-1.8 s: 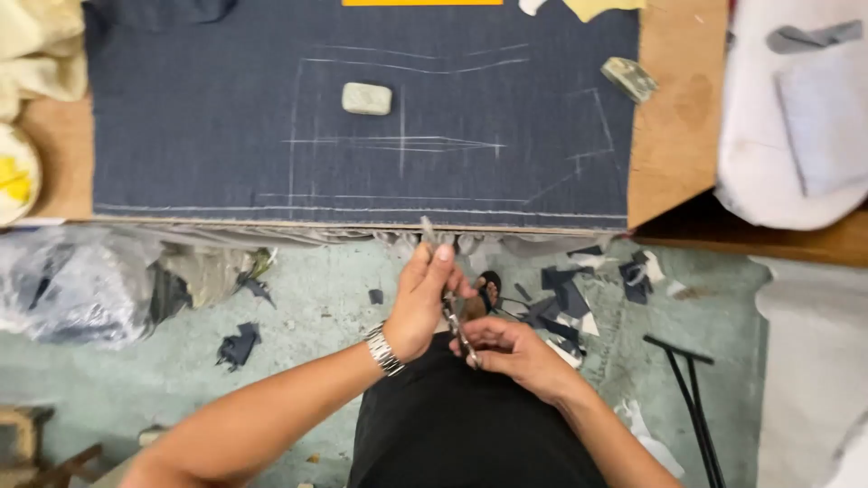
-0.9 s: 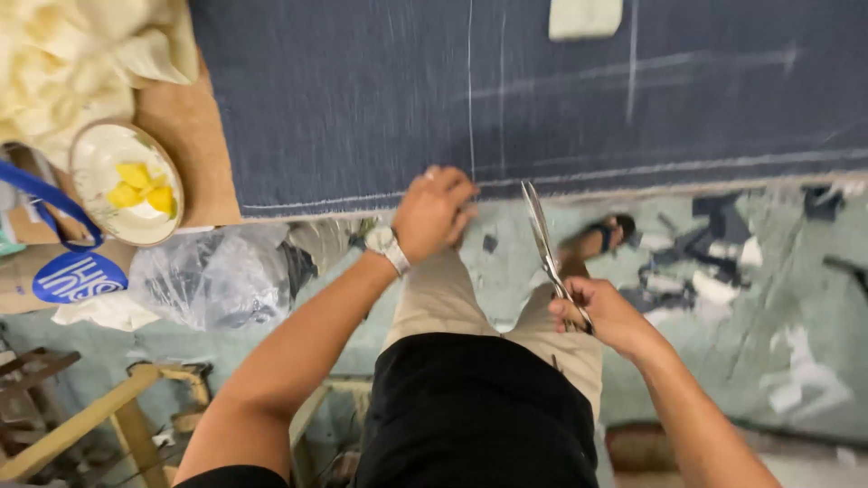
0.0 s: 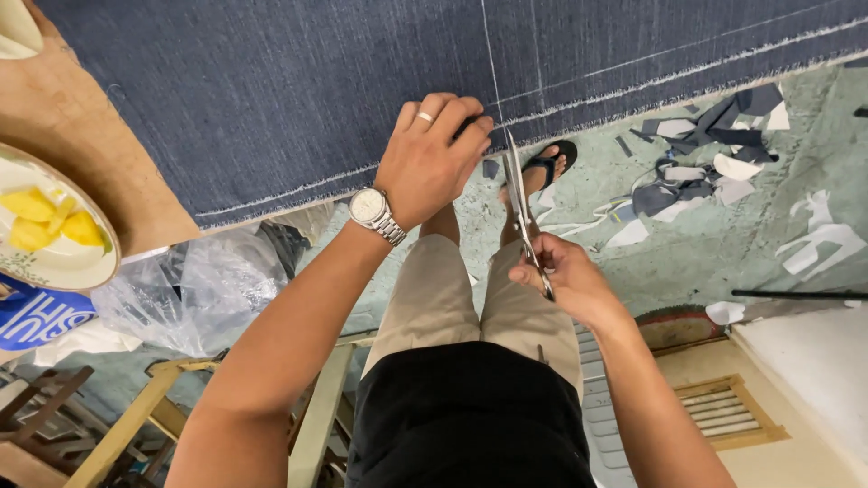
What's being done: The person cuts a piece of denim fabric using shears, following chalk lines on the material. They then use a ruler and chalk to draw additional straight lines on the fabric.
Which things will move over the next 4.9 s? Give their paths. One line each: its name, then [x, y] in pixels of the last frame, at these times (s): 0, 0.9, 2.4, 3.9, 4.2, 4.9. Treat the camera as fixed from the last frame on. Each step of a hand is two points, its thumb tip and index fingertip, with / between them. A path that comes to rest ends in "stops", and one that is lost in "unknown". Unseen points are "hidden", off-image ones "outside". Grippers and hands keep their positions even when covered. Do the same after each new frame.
metal tailor's shears: [523, 226] [518, 212] [511, 151] [494, 115] [493, 105] [496, 122]
left hand: [487, 138]/[486, 128] [484, 142]/[489, 123] [485, 139]/[489, 110] [457, 87]/[460, 56] [460, 86]/[463, 52] [456, 2]/outside
right hand: [513, 271]/[526, 266] [498, 259]/[522, 267] [486, 208]/[518, 226] [463, 167]/[493, 185] [465, 159]/[492, 182] [469, 170]/[495, 188]

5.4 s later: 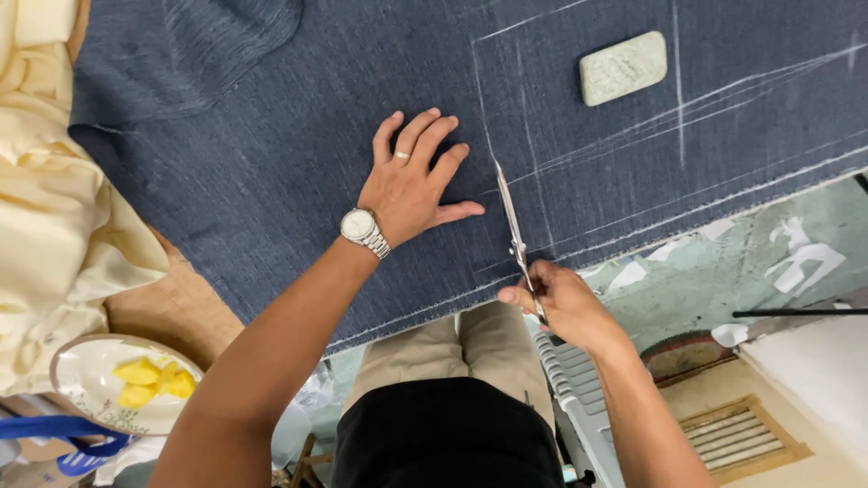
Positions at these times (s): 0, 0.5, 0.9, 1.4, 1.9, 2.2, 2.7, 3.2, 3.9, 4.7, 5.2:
metal tailor's shears: [518, 248] [509, 227] [504, 211] [495, 181] [498, 160] [503, 142] [509, 135] [673, 337] outside outside outside
chalk-marked blue denim fabric: [488, 129] [488, 129] [488, 129] [488, 129] [488, 129] [488, 129] [488, 129] [637, 30] outside stops
left hand: [487, 206]/[465, 149] [487, 206]/[463, 150] [485, 205]/[465, 149] [485, 203]/[465, 148] [487, 199]/[467, 147] [486, 204]/[467, 149] [492, 206]/[469, 147] [383, 194]/[391, 191] [768, 297]/[757, 262] [816, 245]/[816, 210] [820, 183]/[832, 157]
right hand: [501, 295]/[523, 301] [491, 271]/[515, 283] [483, 257]/[507, 269] [471, 225]/[495, 241] [473, 209]/[498, 225] [482, 187]/[509, 207] [487, 181]/[517, 200] [672, 377]/[677, 387] outside outside outside

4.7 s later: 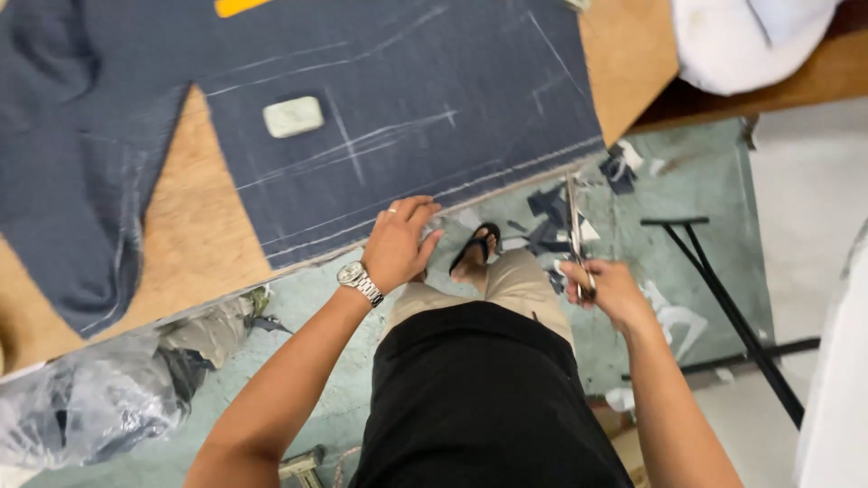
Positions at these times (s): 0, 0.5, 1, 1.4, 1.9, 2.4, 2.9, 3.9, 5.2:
metal tailor's shears: [576, 241] [543, 246] [533, 248] [545, 232] [545, 219] [543, 221] [544, 217] [513, 232] [471, 214]
left hand: [439, 234]/[438, 211] [490, 206]/[490, 187] [493, 184]/[486, 185] [507, 187]/[503, 169] [511, 188]/[506, 166] [511, 190]/[506, 169] [512, 189]/[506, 168] [506, 141]/[508, 140] [500, 155]/[506, 142]
right hand: [560, 263]/[571, 285] [547, 264]/[548, 286] [534, 277]/[538, 288] [548, 261]/[557, 262] [541, 255]/[556, 257] [540, 255]/[558, 260] [540, 249]/[560, 256] [502, 257]/[508, 268] [443, 215]/[450, 248]

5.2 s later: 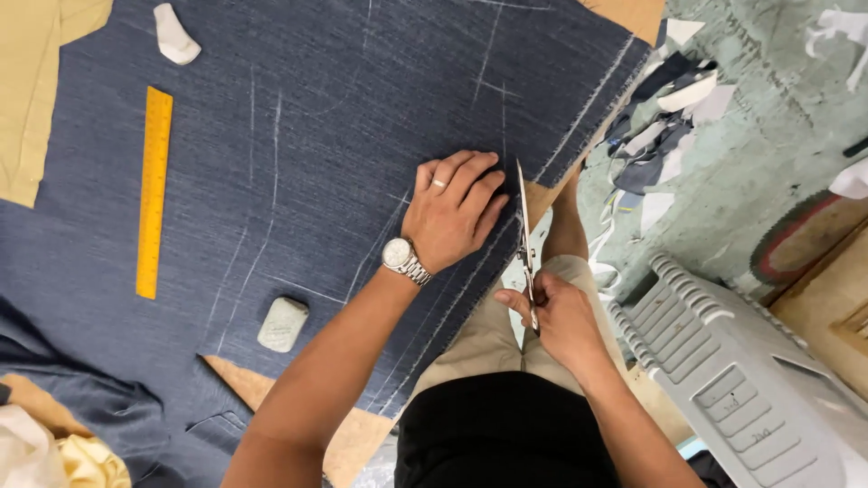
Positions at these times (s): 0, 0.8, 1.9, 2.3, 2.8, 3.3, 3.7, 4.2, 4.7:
metal tailor's shears: [526, 255] [520, 228] [537, 198] [599, 166] [614, 132] [610, 130] [612, 128] [623, 119] outside
left hand: [507, 197]/[502, 173] [491, 195]/[501, 174] [501, 190]/[506, 167] [527, 135]/[513, 119] [522, 131]/[514, 118] [520, 133]/[512, 124] [519, 134]/[512, 121] [526, 126]/[517, 113] [607, 46]/[582, 45]
right hand: [496, 294]/[531, 309] [494, 271]/[519, 284] [520, 242]/[528, 264] [612, 213]/[633, 220] [635, 185]/[662, 170] [622, 187]/[654, 174] [627, 187]/[669, 169] [647, 176]/[693, 176] outside

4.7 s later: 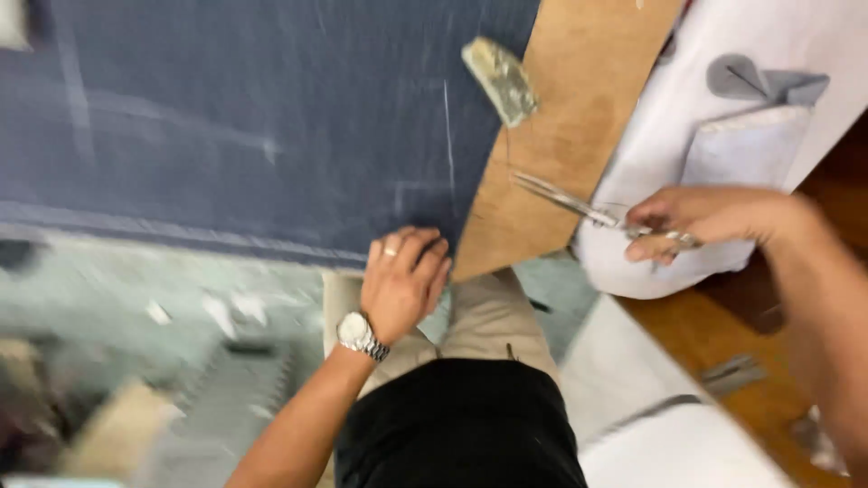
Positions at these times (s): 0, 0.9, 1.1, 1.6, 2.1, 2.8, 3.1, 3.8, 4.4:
metal tailor's shears: [604, 218] [561, 196] [558, 212] [557, 215] [561, 211] [557, 185] [555, 181] [555, 178] [532, 174]
left hand: [448, 259]/[445, 243] [469, 218]/[473, 219] [474, 227]/[476, 217] [479, 223]/[478, 217] [480, 222]/[480, 215] [473, 216]/[474, 215] [473, 215]/[475, 216] [469, 216]/[473, 213] [468, 225]/[472, 210]
right hand: [630, 257]/[633, 252] [590, 244]/[606, 222] [578, 262]/[593, 240] [569, 264]/[594, 242] [571, 258]/[600, 240] [586, 231]/[614, 197] [587, 228]/[614, 188] [587, 223]/[619, 181] [563, 219]/[581, 188]

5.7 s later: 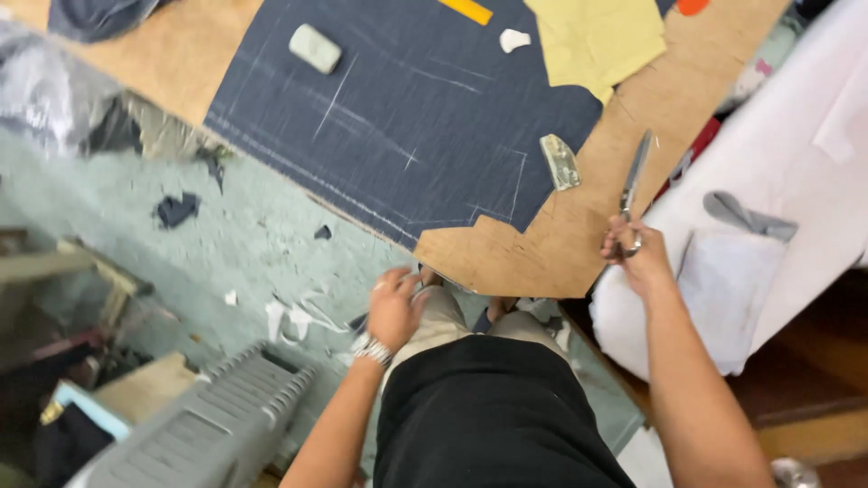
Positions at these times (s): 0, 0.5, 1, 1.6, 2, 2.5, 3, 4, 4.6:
metal tailor's shears: [628, 201] [541, 326] [515, 305] [527, 315] [506, 288] [498, 281] [500, 285] [505, 274] [508, 267]
wedge-shaped mottled stone weight: [560, 161] [560, 175] [615, 203] [479, 137] [420, 121] stops
left hand: [428, 292]/[422, 275] [550, 167]/[573, 159] [613, 189]/[635, 190] [460, 159]/[474, 129] [417, 149]/[421, 99] [489, 223]/[501, 209] stops
right hand: [612, 215]/[611, 234] [514, 344]/[516, 362] [500, 326]/[495, 343] [506, 332]/[506, 351] [503, 303]/[488, 321] [486, 301]/[478, 315] [485, 306]/[480, 318] [476, 290]/[491, 307] [479, 283]/[492, 300]

